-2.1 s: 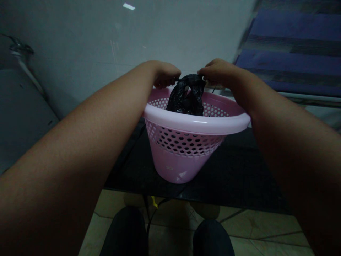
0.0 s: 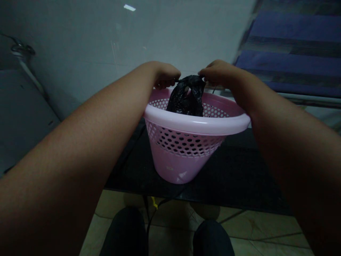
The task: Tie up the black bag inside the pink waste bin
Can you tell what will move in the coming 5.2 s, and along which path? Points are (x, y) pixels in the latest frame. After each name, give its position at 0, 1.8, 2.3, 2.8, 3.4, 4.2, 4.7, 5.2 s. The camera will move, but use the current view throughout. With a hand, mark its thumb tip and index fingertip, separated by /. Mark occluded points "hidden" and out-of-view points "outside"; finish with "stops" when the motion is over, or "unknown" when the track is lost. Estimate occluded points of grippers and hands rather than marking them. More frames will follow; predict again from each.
right hand: (200, 76)/(202, 81) (200, 77)/(203, 81) (199, 76)/(204, 81) (197, 76)/(203, 81) (199, 76)/(202, 82) (199, 78)/(197, 81) (197, 86)/(196, 86) (197, 90)/(196, 92)

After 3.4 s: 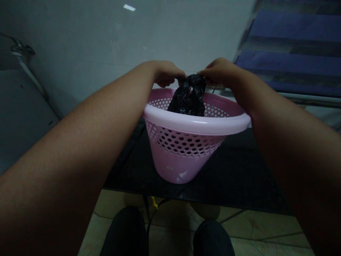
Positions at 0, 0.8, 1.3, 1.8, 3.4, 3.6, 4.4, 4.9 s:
left hand: (184, 82)/(179, 85) (181, 84)/(180, 88) (179, 89)/(178, 88) (180, 86)/(181, 87) (181, 84)/(180, 83) (181, 82)/(179, 81) (186, 80)/(180, 81) (185, 80)/(180, 81)
right hand: (199, 76)/(202, 81) (199, 78)/(197, 81) (197, 86)/(196, 86) (197, 90)/(196, 91) (195, 81)/(197, 85) (194, 77)/(199, 83) (194, 78)/(197, 82) (193, 81)/(194, 82)

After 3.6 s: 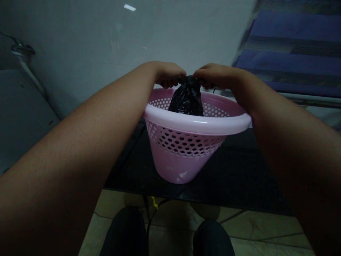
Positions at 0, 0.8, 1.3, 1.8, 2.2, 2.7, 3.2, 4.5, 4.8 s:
left hand: (181, 82)/(179, 81) (186, 80)/(181, 81) (185, 80)/(180, 81) (185, 80)/(180, 79) (187, 77)/(180, 79) (187, 76)/(179, 79) (186, 77)/(179, 78) (182, 79)/(177, 80) (181, 80)/(177, 81)

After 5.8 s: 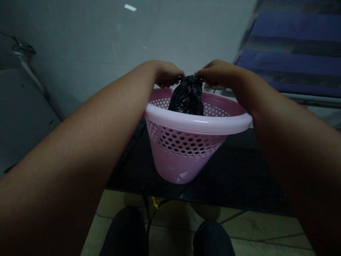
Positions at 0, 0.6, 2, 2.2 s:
right hand: (197, 77)/(203, 82) (191, 77)/(193, 80) (197, 78)/(203, 82) (197, 79)/(203, 82)

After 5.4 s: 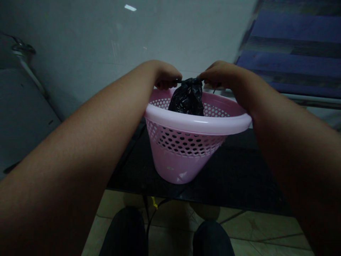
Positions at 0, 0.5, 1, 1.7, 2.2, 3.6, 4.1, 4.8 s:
left hand: (177, 84)/(175, 85) (177, 84)/(175, 84) (176, 84)/(174, 83) (178, 83)/(175, 83) (183, 85)/(179, 87) (183, 88)/(183, 90) (181, 89)/(180, 90) (181, 85)/(179, 80)

